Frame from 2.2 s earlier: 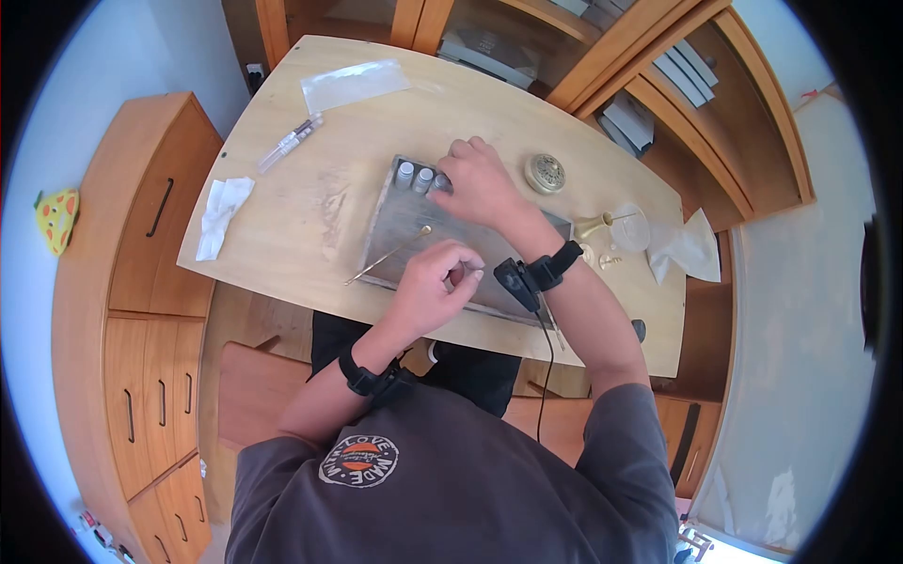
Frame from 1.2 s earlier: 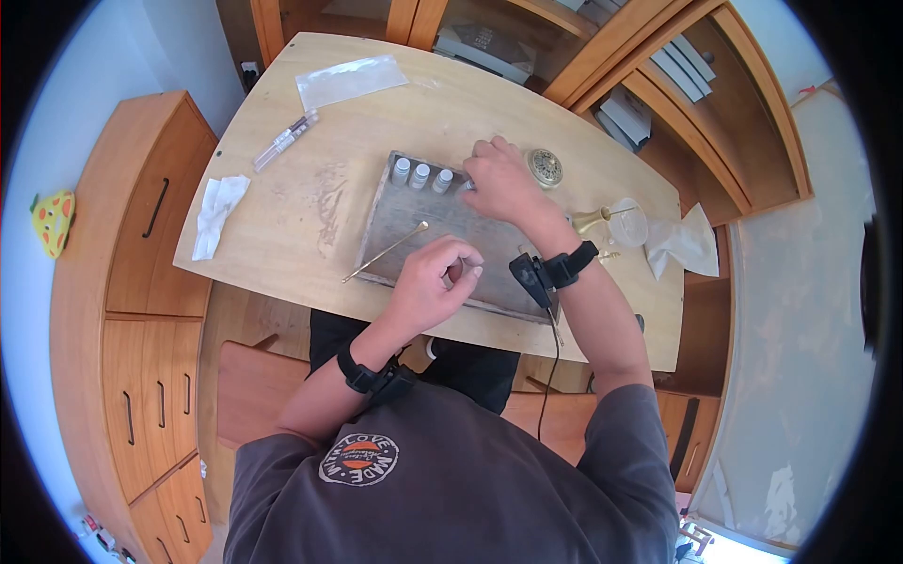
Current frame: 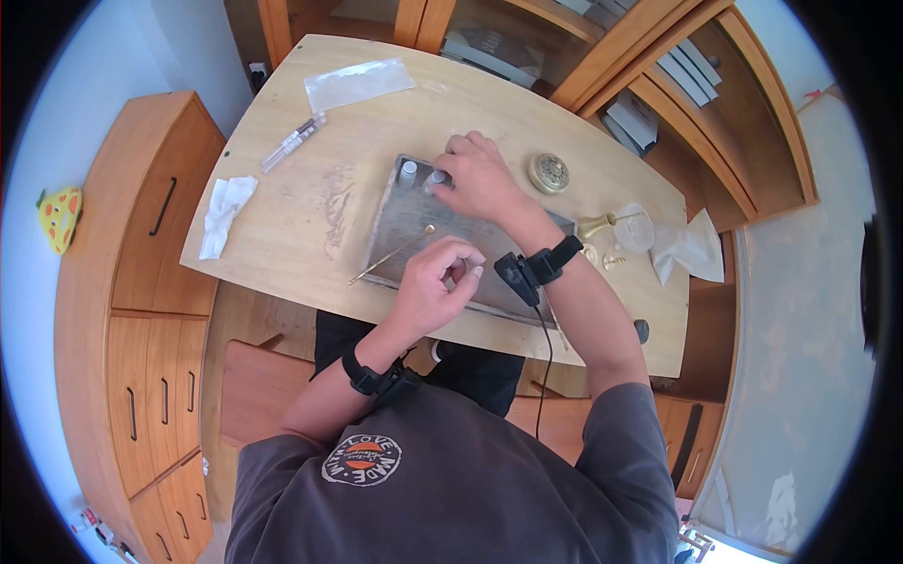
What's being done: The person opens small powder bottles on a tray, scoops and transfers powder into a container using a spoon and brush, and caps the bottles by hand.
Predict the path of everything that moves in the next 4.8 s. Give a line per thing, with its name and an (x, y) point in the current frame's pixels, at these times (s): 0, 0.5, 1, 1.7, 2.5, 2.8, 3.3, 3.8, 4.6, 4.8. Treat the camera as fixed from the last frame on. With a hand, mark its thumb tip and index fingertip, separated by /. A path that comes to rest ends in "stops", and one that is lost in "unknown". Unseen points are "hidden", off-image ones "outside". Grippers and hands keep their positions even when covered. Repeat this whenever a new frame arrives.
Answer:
small glass powder bottle: (408, 175) (408, 175) (408, 175) (408, 175) (408, 174) (409, 175) (475, 275) (473, 266) stops
small silver bottle cap: (409, 168) (409, 168) (409, 168) (409, 168) (411, 167) (412, 169) (489, 272) (496, 266) (511, 273) (557, 275)
left hand: (475, 270)/(476, 262) (474, 271)/(475, 262) (430, 253)/(427, 235) (391, 253)/(376, 246) (409, 188)/(417, 160) (416, 184)/(421, 166) (474, 279)/(493, 260) (473, 278)/(482, 253) (479, 276)/(485, 256) (479, 271)/(479, 253)
right hand: (441, 188)/(441, 172) (443, 187)/(444, 167) (565, 240)/(573, 234) (565, 317)/(569, 320) (582, 314)/(584, 316) (580, 317)/(583, 318) (486, 282)/(506, 264) (498, 270)/(506, 260) (510, 284)/(511, 265) (549, 286)/(552, 268)

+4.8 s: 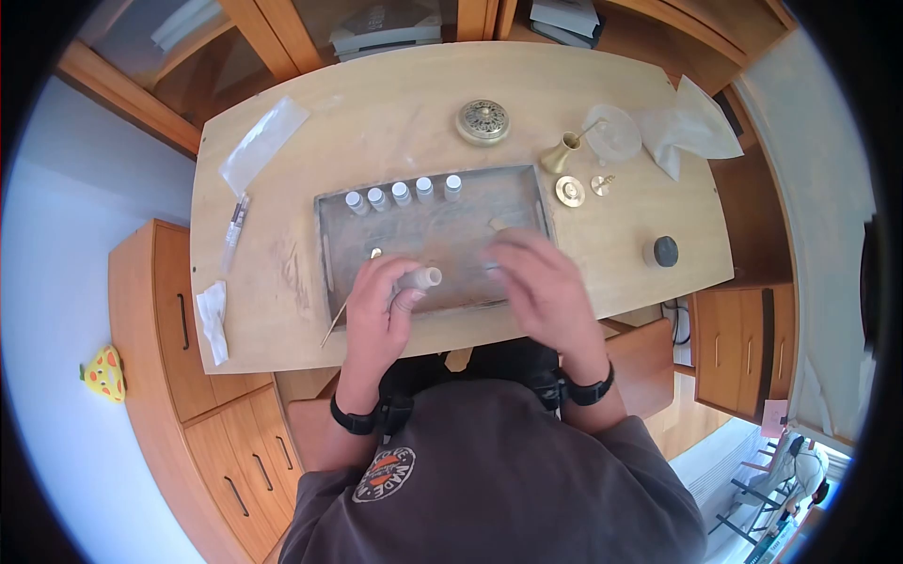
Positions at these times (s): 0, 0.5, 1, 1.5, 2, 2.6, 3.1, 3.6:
small glass powder bottle: (420, 279) (376, 275) (381, 275) (364, 266) (383, 247) (388, 247) stops
small silver bottle cap: (492, 266) (599, 242) stops
long brass spoon: (343, 307) (343, 307) (343, 307) (343, 307) (343, 307) (343, 307) (348, 285) (347, 295)
brass-handled brush: (501, 227) (501, 227) (501, 227) (516, 258) (523, 245) (501, 228) (491, 229) (493, 231)
left hand: (421, 287)/(414, 267) (386, 281)/(377, 259) (388, 277)/(372, 260) (379, 271)/(359, 255) (390, 259)/(378, 240) (396, 258)/(383, 240) (333, 307)/(318, 302) (328, 329)/(318, 335)
right hand: (498, 275)/(488, 257) (594, 247)/(602, 237) (559, 275)/(569, 264) (541, 277)/(550, 276) (560, 259)/(555, 254) (537, 233)/(528, 230) stops

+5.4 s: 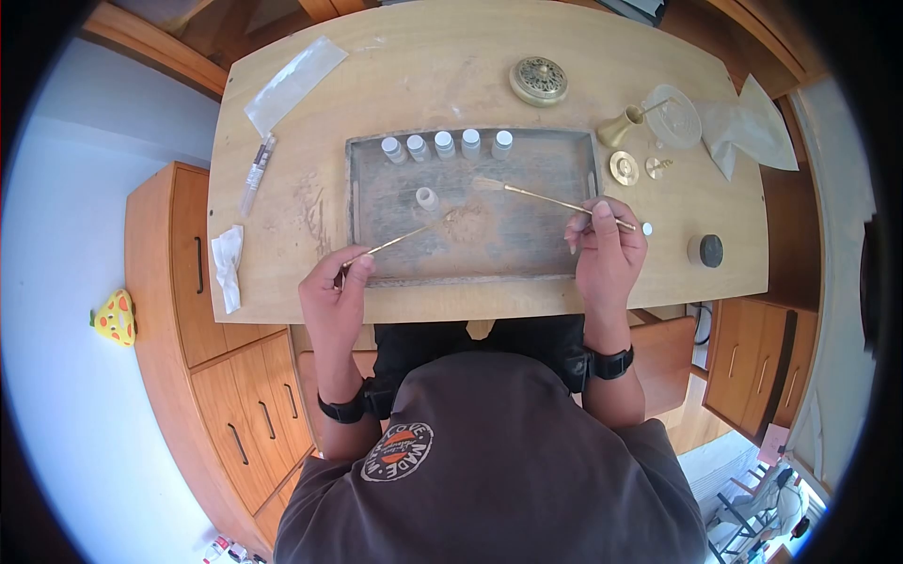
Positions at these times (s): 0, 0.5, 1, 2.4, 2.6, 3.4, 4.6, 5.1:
long brass spoon: (397, 240) (393, 239) (389, 237) (358, 221) (356, 222) (389, 240) (394, 238) (357, 225)
brass-handled brush: (555, 202) (554, 201) (555, 201) hidden (556, 202) (545, 236) hidden hidden
left hand: (366, 258)/(363, 251) (359, 256)/(358, 248) (345, 253)/(349, 248) (318, 243)/(317, 232) (316, 246)/(314, 237) (353, 255)/(352, 247) (351, 249)/(355, 242) (314, 243)/(318, 237)

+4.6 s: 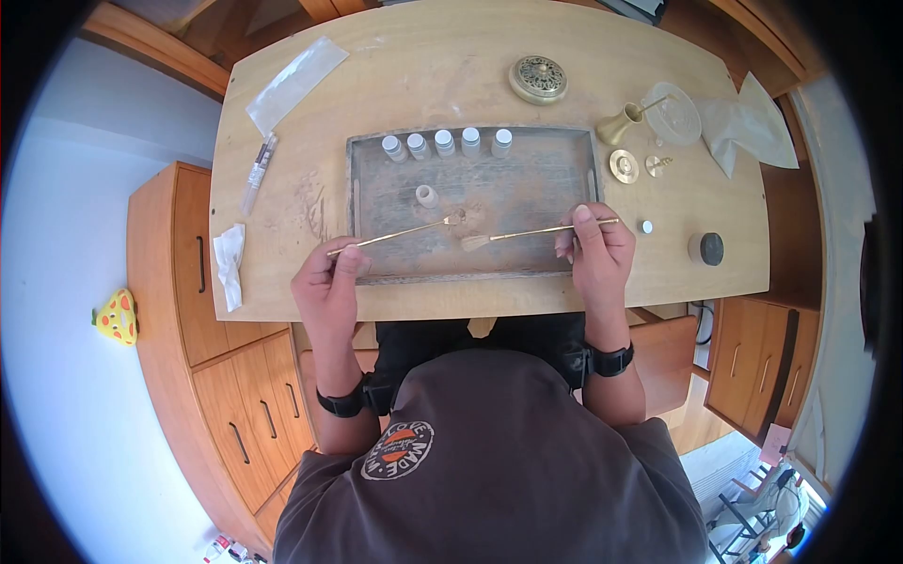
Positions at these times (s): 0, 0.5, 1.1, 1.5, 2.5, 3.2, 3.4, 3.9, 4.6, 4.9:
long brass spoon: (394, 235) (358, 223) (354, 219) (356, 218) (374, 248) (389, 242) stops
brass-handled brush: hidden hidden (542, 231) (540, 231) (525, 245) (510, 251) (510, 250) (516, 251) (543, 223) (544, 223)
left hand: (351, 246)/(355, 240) (314, 240)/(318, 234) (312, 238)/(315, 230) (317, 239)/(317, 230) (340, 261)/(341, 255) (359, 255)/(360, 245) stops

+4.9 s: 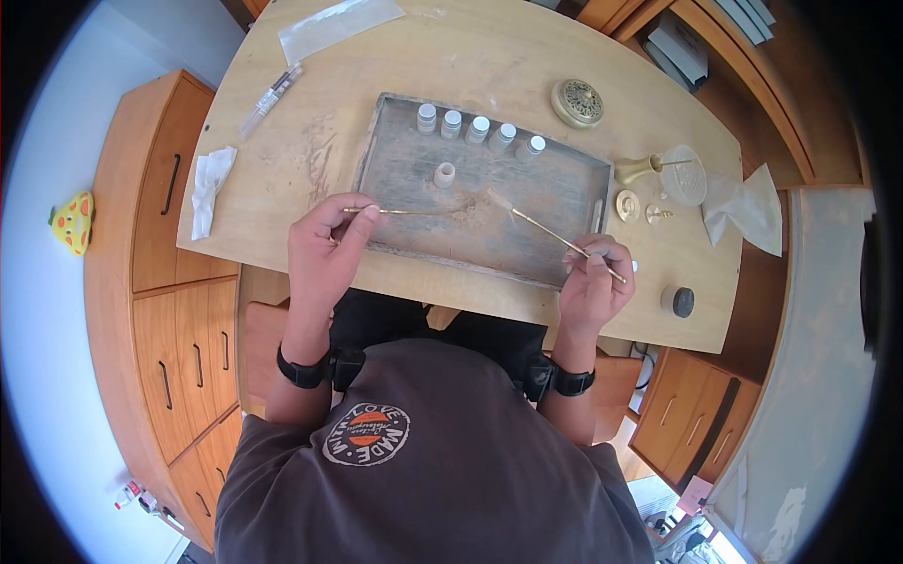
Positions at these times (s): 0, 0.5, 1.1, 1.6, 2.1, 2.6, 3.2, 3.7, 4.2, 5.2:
long brass spoon: (404, 213) (395, 206) (368, 172) (376, 174) (373, 190) (383, 210) (409, 218) (411, 217) (400, 209) (377, 173)
brass-handled brush: (555, 235) (558, 234) (558, 233) (559, 234) (556, 235) (544, 257) (542, 254) (544, 254) (558, 250) (559, 244)
left hand: (370, 211)/(373, 202) (354, 204)/(359, 197) (320, 178)/(323, 170) (334, 182)/(335, 171) (337, 201)/(338, 187) (351, 209)/(353, 204) (377, 216)/(378, 210) (380, 215)/(381, 208) (361, 207)/(365, 201) (331, 182)/(332, 171)
right hand: (594, 257)/(591, 249) (595, 255)/(592, 247) (594, 253)/(592, 246) (596, 253)/(592, 247) (593, 256)/(589, 248) (577, 262)/(572, 257) (574, 259)/(568, 255) (579, 259)/(572, 256) (598, 264)/(594, 259) (595, 258)/(593, 253)

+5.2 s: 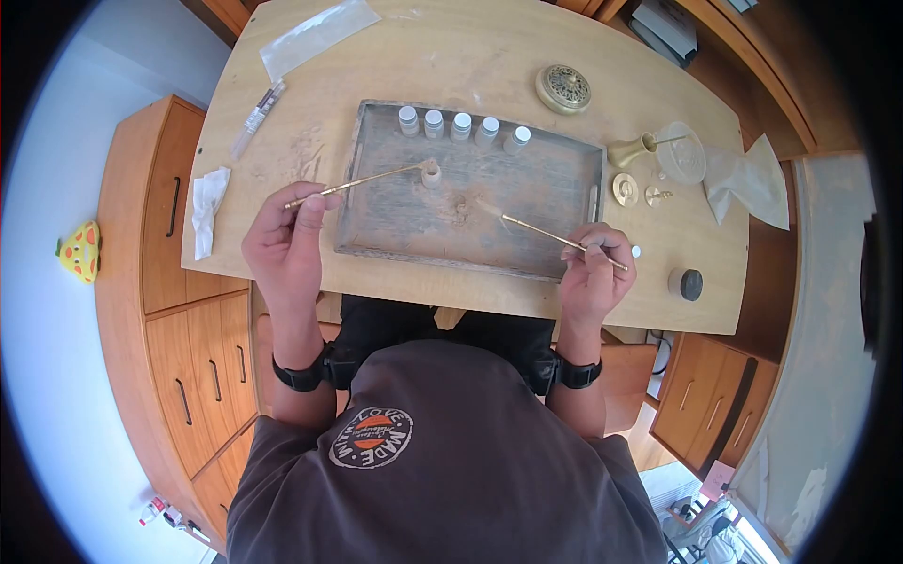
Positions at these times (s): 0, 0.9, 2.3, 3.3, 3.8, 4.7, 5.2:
long brass spoon: (358, 182) (367, 212) (401, 221) (356, 183) (359, 184) (345, 230) (354, 233)
brass-handled brush: (552, 235) (544, 248) (536, 246) (553, 232) (553, 232) (547, 229) (564, 236)
left hand: (314, 195)/(315, 184) (329, 222)/(329, 210) (366, 223)/(369, 218) (307, 197)/(311, 187) (314, 202)/(315, 190) (314, 251)/(313, 244) (328, 260)/(325, 253)
right hand: (591, 247)/(588, 241) (585, 251)/(579, 248) (572, 251)/(565, 246) (591, 247)/(588, 239) (590, 245)/(587, 240) (588, 242)/(583, 237) (580, 268)/(578, 255)

